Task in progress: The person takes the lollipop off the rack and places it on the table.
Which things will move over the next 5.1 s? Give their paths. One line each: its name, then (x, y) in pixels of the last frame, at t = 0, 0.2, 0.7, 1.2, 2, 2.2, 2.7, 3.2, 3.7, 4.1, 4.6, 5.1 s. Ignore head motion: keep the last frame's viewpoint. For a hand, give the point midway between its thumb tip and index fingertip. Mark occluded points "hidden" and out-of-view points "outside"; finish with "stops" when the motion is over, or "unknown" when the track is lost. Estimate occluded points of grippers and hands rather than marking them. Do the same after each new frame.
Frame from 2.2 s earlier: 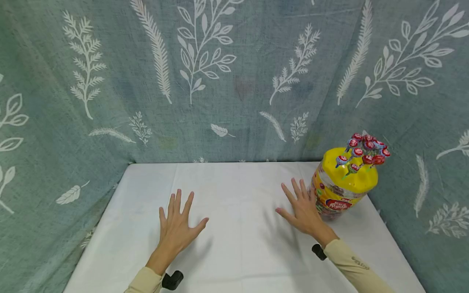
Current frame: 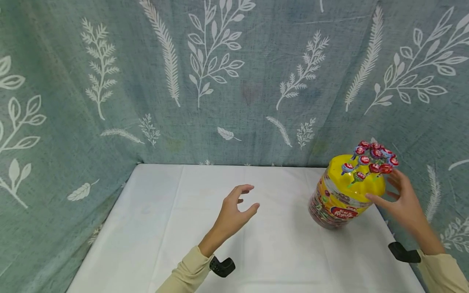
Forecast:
blue lollipop with yellow stick: (347, 168) (347, 168) (347, 168) (347, 168) (349, 167) (346, 166) (353, 158) (322, 157) (293, 163) (272, 170) (244, 173) (232, 181)
left hand: (248, 195) (259, 190) (282, 183) (303, 175) (335, 172) (335, 171) (338, 163) (311, 162) (286, 166) (264, 172) (237, 175) (225, 182)
right hand: (371, 179) (363, 174) (358, 176) stops

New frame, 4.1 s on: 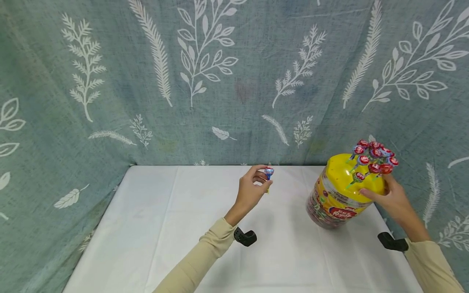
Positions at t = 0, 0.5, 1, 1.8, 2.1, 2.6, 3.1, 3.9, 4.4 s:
blue lollipop with yellow stick: (269, 172) (240, 175) (227, 183) (206, 187) (198, 189) stops
left hand: (260, 174) (233, 177) (220, 184) (199, 188) (191, 189) (189, 190) (189, 185) (215, 178) (239, 173)

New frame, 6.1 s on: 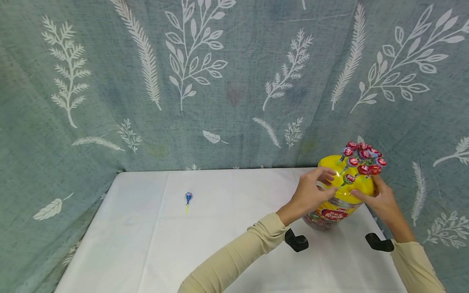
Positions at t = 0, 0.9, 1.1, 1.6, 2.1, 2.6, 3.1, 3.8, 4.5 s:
green lollipop: (350, 179) (347, 172) (336, 172) (311, 173) (285, 174) (263, 175) (238, 179) (215, 186) (204, 194)
left hand: (327, 181) (332, 177) (323, 176) (300, 177) (276, 177) (253, 179) (230, 181) (207, 188) (196, 197)

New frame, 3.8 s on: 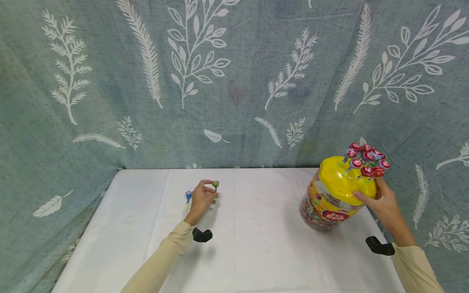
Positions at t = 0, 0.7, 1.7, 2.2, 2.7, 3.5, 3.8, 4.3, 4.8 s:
green lollipop: (215, 185) (205, 193) stops
left hand: (208, 187) (196, 196) (201, 184) (228, 175) (262, 170) (308, 169) (321, 167) (336, 164) (342, 162)

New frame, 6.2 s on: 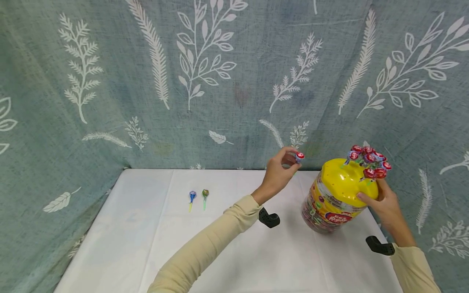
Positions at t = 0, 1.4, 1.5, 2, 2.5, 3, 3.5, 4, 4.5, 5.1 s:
blue lollipop with green stick: (300, 157) (250, 176) (247, 178) (233, 184) (221, 192) (220, 194) stops
left hand: (290, 158) (242, 177) (239, 178) (225, 184) (213, 192) (212, 191) (225, 182) (245, 177) (271, 174) (301, 171)

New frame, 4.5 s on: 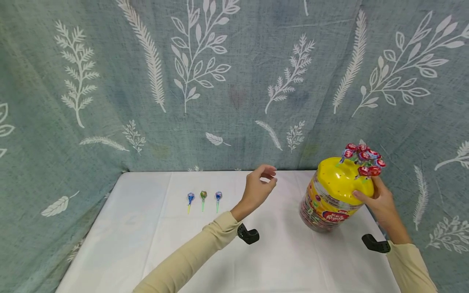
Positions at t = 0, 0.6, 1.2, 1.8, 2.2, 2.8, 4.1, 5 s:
red lollipop with yellow stick: (363, 171) (363, 171) (363, 171) (363, 171) (364, 169) (346, 159) (277, 166) (253, 176)
left hand: (267, 174) (297, 170) (325, 165) (348, 171) (353, 169) (335, 161) (269, 166) (246, 177)

